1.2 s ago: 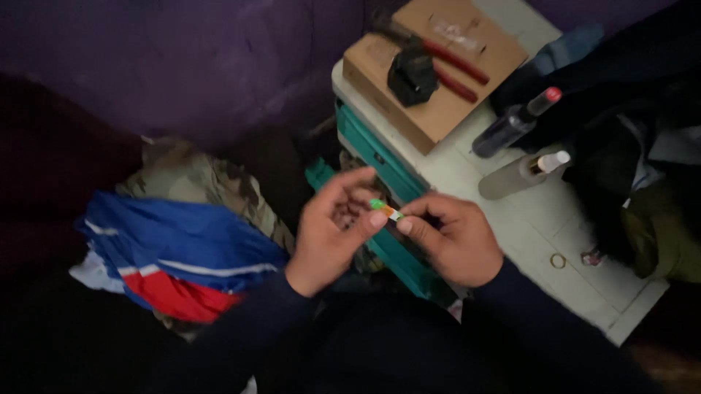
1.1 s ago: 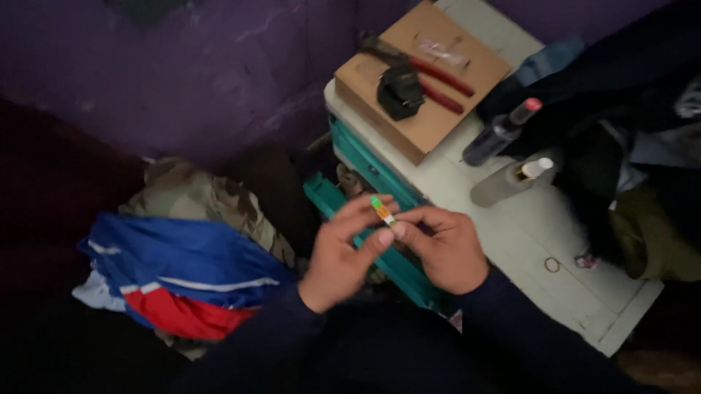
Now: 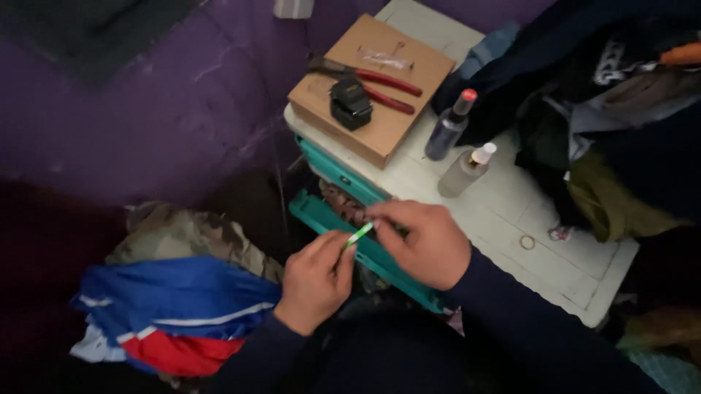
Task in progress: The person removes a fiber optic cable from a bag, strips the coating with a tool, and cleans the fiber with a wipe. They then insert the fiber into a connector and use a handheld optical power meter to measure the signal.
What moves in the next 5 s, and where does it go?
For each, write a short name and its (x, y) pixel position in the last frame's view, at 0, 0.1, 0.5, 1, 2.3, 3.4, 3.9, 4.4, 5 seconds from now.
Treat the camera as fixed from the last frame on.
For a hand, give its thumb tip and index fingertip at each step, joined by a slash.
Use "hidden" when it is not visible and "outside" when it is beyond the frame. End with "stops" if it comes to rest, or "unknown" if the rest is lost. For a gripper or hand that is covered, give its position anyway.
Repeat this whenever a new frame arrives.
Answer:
green fiber optic connector with cable: (360, 233) (358, 238) (372, 295) (372, 240) (420, 254) (479, 300) (443, 283) (396, 205) (382, 262)
gray-blue optical power meter: hidden hidden hidden hidden hidden outside outside (457, 288) (419, 289)
left hand: (352, 245)/(350, 235) (351, 252)/(349, 242) (358, 303)/(360, 294) (370, 252)/(367, 241) (429, 271)/(421, 263) (493, 316)/(493, 305) (464, 295)/(474, 276) (392, 222)/(390, 191) (351, 257)/(367, 251)
right hand: (378, 224)/(372, 205) (380, 237)/(375, 223) (406, 302)/(413, 297) (495, 183)/(503, 161) outside/(582, 388) outside outside (497, 339)/(485, 291) (458, 318)/(445, 272)

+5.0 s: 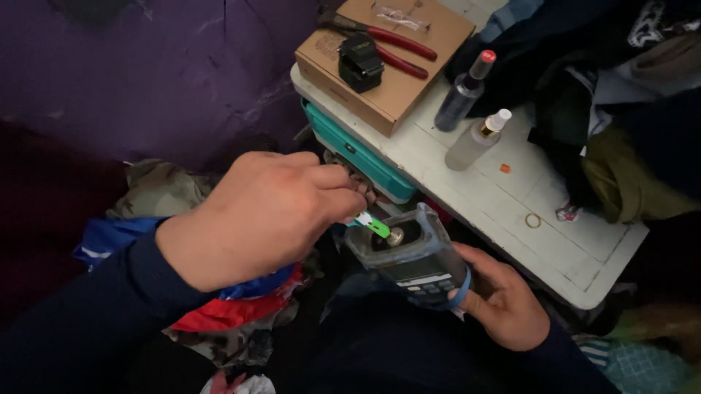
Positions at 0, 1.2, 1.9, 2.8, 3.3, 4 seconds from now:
green fiber optic connector with cable: (371, 223) (377, 227) (353, 127) (340, 125) stops
gray-blue optical power meter: (414, 260) (411, 276) (368, 200) (358, 194) stops
left hand: (338, 216)/(355, 211) (348, 213)/(367, 217) (362, 240)/(352, 201) (349, 225)/(340, 194) (338, 224)/(333, 194) (338, 302)/(338, 301)
right hand: (453, 292)/(443, 245) (461, 296)/(435, 261) (395, 246)/(389, 204) (382, 234)/(377, 199) stops

